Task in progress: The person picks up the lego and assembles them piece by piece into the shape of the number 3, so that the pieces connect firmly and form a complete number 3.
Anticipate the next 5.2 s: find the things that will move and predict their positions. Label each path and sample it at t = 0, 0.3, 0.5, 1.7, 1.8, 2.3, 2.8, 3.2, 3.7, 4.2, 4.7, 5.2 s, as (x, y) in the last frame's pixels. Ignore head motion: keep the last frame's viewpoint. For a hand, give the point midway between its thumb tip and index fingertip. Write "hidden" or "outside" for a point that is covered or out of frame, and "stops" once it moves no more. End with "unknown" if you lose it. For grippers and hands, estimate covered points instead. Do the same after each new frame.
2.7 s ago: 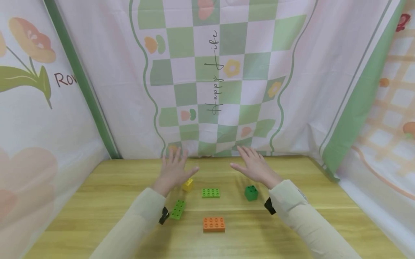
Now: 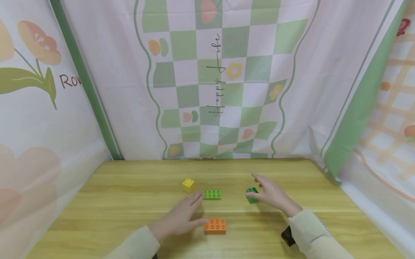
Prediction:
dark green square brick: (252, 195) (252, 195) (252, 195) (252, 195) (252, 195) (251, 194) (245, 192) (240, 192) (235, 195) (229, 201) (225, 209) (223, 216)
left hand: (214, 207) (215, 209) (216, 211) (218, 225) stops
right hand: (258, 183) (259, 185) (260, 187) (260, 193) (260, 193) (260, 191) (254, 189) (249, 189) (244, 193) (239, 199) (234, 207) (231, 214)

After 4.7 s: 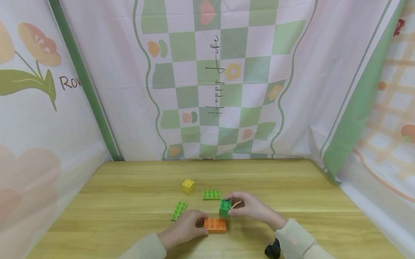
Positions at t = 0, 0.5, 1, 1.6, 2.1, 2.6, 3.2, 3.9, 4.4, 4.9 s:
dark green square brick: (225, 209) (223, 216) (221, 219) stops
right hand: (234, 207) (231, 214) (229, 216) (229, 217) (229, 218) (230, 218) (229, 219) (229, 217) (231, 208) (232, 197)

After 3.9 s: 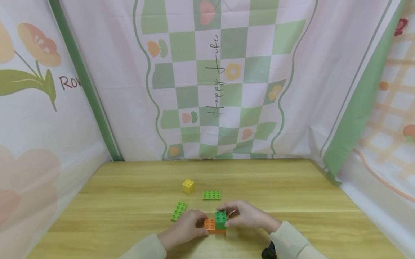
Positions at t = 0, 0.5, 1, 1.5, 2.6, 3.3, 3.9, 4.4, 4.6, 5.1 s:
right hand: (229, 217) (231, 208) (233, 197) (234, 192) (227, 189) (224, 193) stops

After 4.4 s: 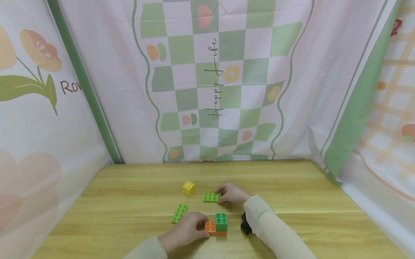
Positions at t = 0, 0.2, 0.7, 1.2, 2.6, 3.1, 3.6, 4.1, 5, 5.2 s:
light green flat plate: (213, 197) (213, 197) (213, 196) (213, 193) (215, 197) (217, 200) (217, 205) (216, 210) (215, 214) (215, 215)
right hand: (225, 198) (225, 197) (226, 195) (226, 193) (229, 197) (231, 200) (231, 205) (230, 210) (230, 214) (230, 214)

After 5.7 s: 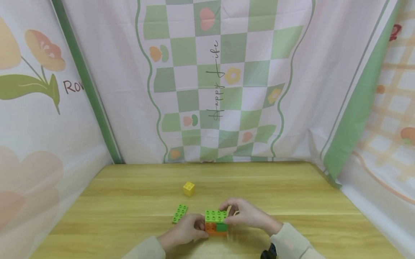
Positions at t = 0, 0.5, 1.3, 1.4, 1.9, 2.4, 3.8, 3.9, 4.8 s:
left hand: (218, 230) (218, 231) (217, 232) (217, 233) (217, 232) (217, 231) (218, 230) (218, 231) (212, 214)

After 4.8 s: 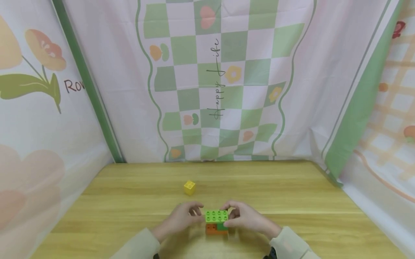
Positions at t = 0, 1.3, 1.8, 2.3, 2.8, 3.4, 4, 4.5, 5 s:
left hand: (213, 213) (203, 190) (199, 184) (197, 184) (198, 184) (198, 185) stops

